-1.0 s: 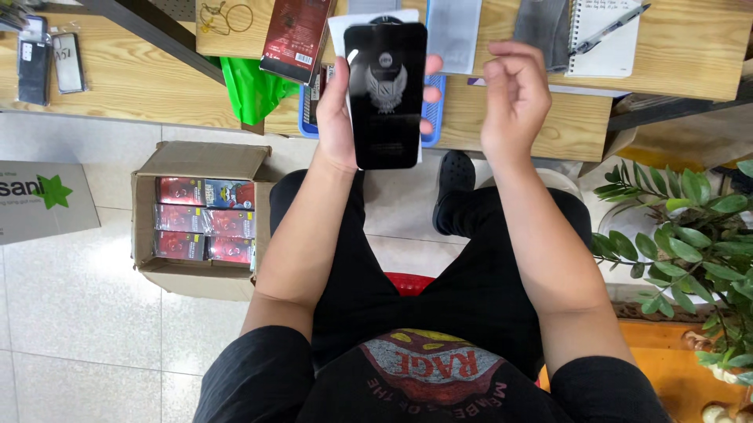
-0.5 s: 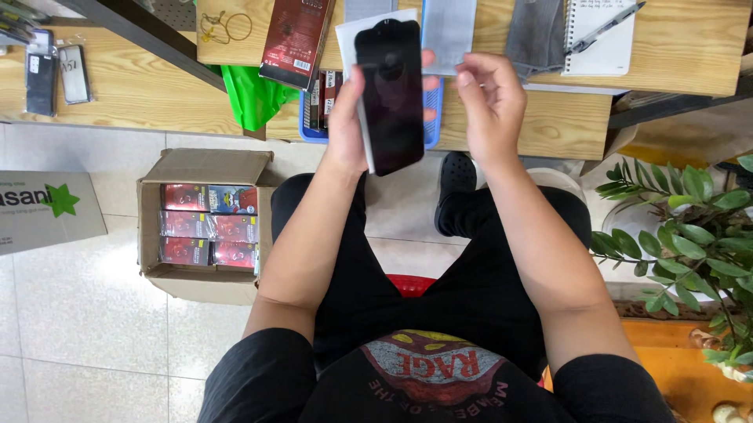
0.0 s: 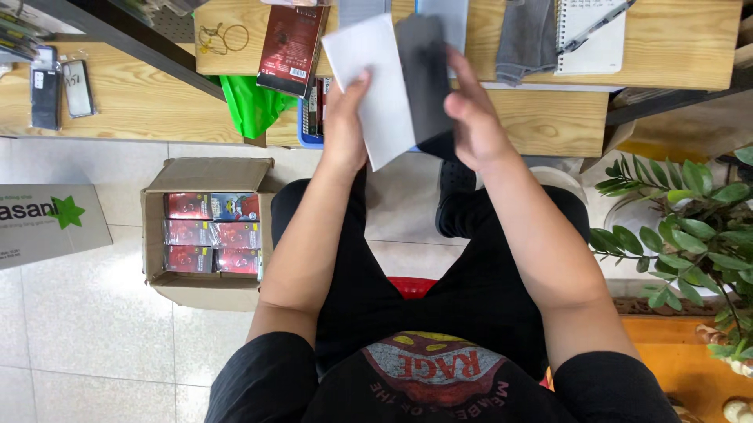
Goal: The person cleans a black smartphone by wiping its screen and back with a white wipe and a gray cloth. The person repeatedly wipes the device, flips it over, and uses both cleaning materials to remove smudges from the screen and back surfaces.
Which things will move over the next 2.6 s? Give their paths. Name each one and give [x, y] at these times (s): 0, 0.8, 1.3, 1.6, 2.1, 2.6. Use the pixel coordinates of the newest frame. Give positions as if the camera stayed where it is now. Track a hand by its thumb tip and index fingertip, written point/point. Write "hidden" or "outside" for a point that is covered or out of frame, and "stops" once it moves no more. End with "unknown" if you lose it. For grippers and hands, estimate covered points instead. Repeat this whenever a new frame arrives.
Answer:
black screen protector with winged logo: [426, 85] [487, 67] [480, 66] stops
white paper sleeve: [372, 90] [378, 96] [383, 98] [384, 99] [389, 98] [399, 96]
left hand: [366, 75]/[367, 55] [372, 81]/[372, 71] [379, 82]/[379, 75] [380, 84]/[378, 78] [384, 83]/[383, 76] [395, 82]/[389, 78]
right hand: [449, 102]/[435, 45] [530, 71]/[463, 51] [520, 75]/[461, 48] [522, 67]/[463, 41] [522, 59]/[464, 49] [517, 68]/[460, 44]

